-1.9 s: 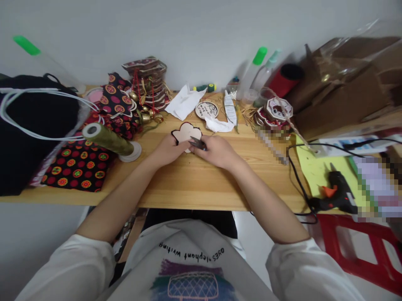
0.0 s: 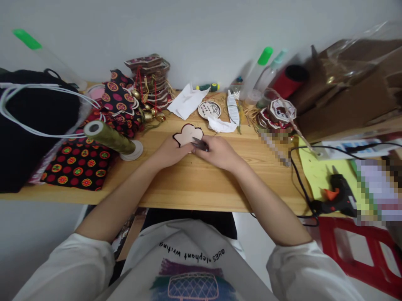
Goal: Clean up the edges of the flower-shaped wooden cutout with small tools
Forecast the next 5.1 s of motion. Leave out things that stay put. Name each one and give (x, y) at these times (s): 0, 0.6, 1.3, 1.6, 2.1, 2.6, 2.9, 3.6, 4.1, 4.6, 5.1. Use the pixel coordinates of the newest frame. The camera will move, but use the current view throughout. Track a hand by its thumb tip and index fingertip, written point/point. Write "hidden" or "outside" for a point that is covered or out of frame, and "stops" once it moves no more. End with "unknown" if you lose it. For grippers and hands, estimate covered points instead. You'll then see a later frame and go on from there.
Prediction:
flower-shaped wooden cutout: (188, 136) (188, 136) (189, 137) (189, 137) (190, 138) (191, 139) (191, 139) (192, 140) (182, 129) (178, 126) (175, 126)
small thread snips: (200, 145) (200, 144) (200, 146) (201, 146) (201, 146) (201, 147) (201, 147) (201, 147) (210, 135) (213, 136) (220, 133)
left hand: (193, 146)/(197, 146) (193, 145)/(197, 146) (193, 146)/(195, 148) (194, 146)/(195, 148) (193, 147)/(196, 147) (193, 149)/(195, 149) (194, 149)/(195, 148) (195, 149)/(196, 148) (195, 132)/(194, 134) (188, 126)/(190, 129) (187, 134)/(188, 129)
right hand: (192, 150)/(199, 150) (191, 149)/(201, 149) (193, 151)/(202, 149) (194, 151)/(202, 149) (194, 151)/(202, 149) (195, 152)/(202, 149) (197, 152)/(202, 148) (198, 153)/(202, 148) (195, 132)/(204, 142) (213, 118)/(210, 135) (217, 116)/(214, 137)

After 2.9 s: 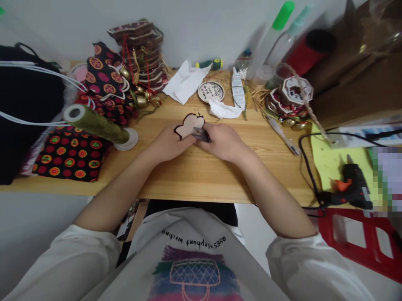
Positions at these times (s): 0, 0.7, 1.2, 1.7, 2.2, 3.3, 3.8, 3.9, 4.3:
flower-shaped wooden cutout: (190, 126) (191, 127) (179, 114) (173, 111) (171, 110) (186, 119) (187, 116) (186, 117) (182, 121)
small thread snips: (202, 135) (201, 135) (211, 120) (215, 122) (222, 119) (219, 113) (218, 113) (217, 113) (214, 115)
left hand: (194, 137)/(195, 137) (195, 137)/(196, 136) (193, 117)/(193, 120) (185, 111)/(188, 115) (185, 120)/(186, 114) (198, 129)/(195, 128) (196, 127)/(193, 126) (195, 127)/(194, 125) (193, 131)/(198, 122)
right hand: (196, 141)/(202, 137) (198, 141)/(202, 136) (193, 117)/(204, 130) (215, 99)/(211, 121) (220, 97)/(215, 124) (204, 109)/(208, 123) (204, 110)/(208, 125) (203, 112)/(207, 125) (199, 115)/(202, 129)

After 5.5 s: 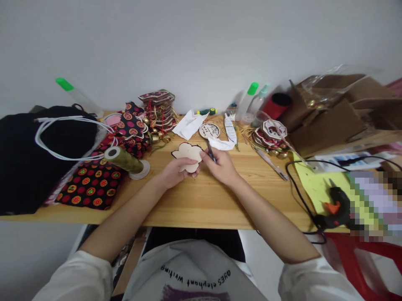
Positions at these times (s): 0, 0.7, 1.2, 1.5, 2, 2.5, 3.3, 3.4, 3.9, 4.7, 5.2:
flower-shaped wooden cutout: (188, 156) (190, 160) (191, 160) (188, 157) (186, 153) (187, 156) (189, 148) (189, 148) (188, 150) (185, 146) (184, 146)
small thread snips: (211, 153) (212, 153) (213, 152) (207, 149) (205, 146) (207, 146) (214, 144) (215, 143) (205, 150) (195, 162) (194, 163)
left hand: (197, 163)/(199, 162) (198, 165)/(199, 170) (199, 165)/(201, 174) (198, 161)/(200, 170) (196, 158)/(198, 167) (194, 154)/(199, 166) (189, 161)/(188, 169) (190, 162)/(190, 170) (188, 150)/(190, 149) (186, 145)/(186, 142) (185, 144)/(184, 142)
right hand: (201, 153)/(206, 162) (200, 153)/(204, 163) (201, 153)/(207, 163) (198, 152)/(206, 163) (194, 144)/(198, 156) (195, 145)/(203, 160) (201, 141)/(211, 153) (201, 142)/(210, 151) (193, 159)/(202, 162) (188, 163)/(196, 174) (190, 162)/(197, 174)

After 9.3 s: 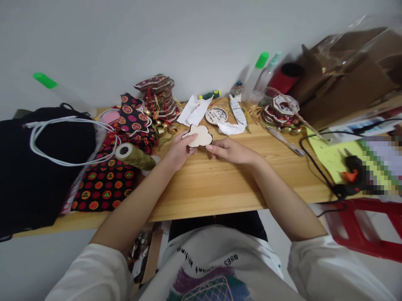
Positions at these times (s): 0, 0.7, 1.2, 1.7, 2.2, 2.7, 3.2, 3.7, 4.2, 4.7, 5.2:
flower-shaped wooden cutout: (199, 136) (198, 135) (199, 135) (200, 135) (200, 136) (200, 136) (201, 136) (201, 137) (198, 135) (196, 131) (207, 146)
small thread snips: (211, 145) (211, 145) (211, 145) (212, 145) (210, 146) (211, 148) (213, 149) (212, 150) (210, 145) (225, 138) (226, 129)
left hand: (200, 135)/(198, 134) (200, 135)/(197, 135) (201, 135)/(199, 135) (202, 136)/(199, 136) (202, 137)/(197, 136) (202, 137)/(199, 135) (201, 136)/(198, 135) (202, 137)/(198, 135) (199, 135)/(197, 133) (196, 132)/(192, 135) (208, 147)/(207, 144)
right hand: (205, 148)/(213, 160) (206, 144)/(213, 159) (204, 146)/(212, 160) (202, 148)/(213, 160) (203, 149)/(214, 161) (203, 150)/(212, 161) (203, 152)/(207, 154) (202, 150)/(206, 155) (203, 149)/(209, 157) (217, 121)/(217, 138) (212, 134)/(214, 132)

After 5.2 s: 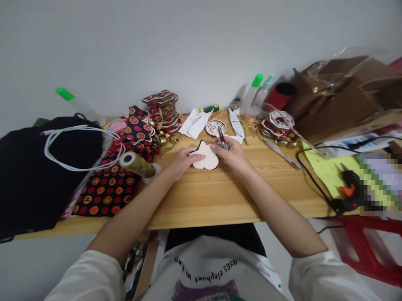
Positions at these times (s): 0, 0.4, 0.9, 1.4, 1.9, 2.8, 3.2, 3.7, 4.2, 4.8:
flower-shaped wooden cutout: (205, 156) (208, 147) (204, 159) (201, 147) (194, 141) (198, 144) stops
small thread snips: (223, 141) (230, 137) (221, 143) (221, 141) (221, 147) (214, 154) (214, 153) (215, 148) (213, 152) (213, 152)
left hand: (206, 157)/(205, 154) (208, 155)/(200, 162) (206, 165)/(203, 160) (202, 149)/(201, 146) (202, 147)/(199, 145) (204, 151)/(201, 152) (204, 151)/(200, 152) (204, 151)/(200, 151) stops
right hand: (210, 145)/(212, 144) (217, 139)/(223, 143) (209, 146)/(211, 150) (212, 143)/(217, 151) (222, 130)/(213, 149) (213, 137)/(213, 157) (214, 136)/(213, 156) (218, 135)/(213, 156) (214, 136)/(211, 157) (214, 136)/(211, 157)

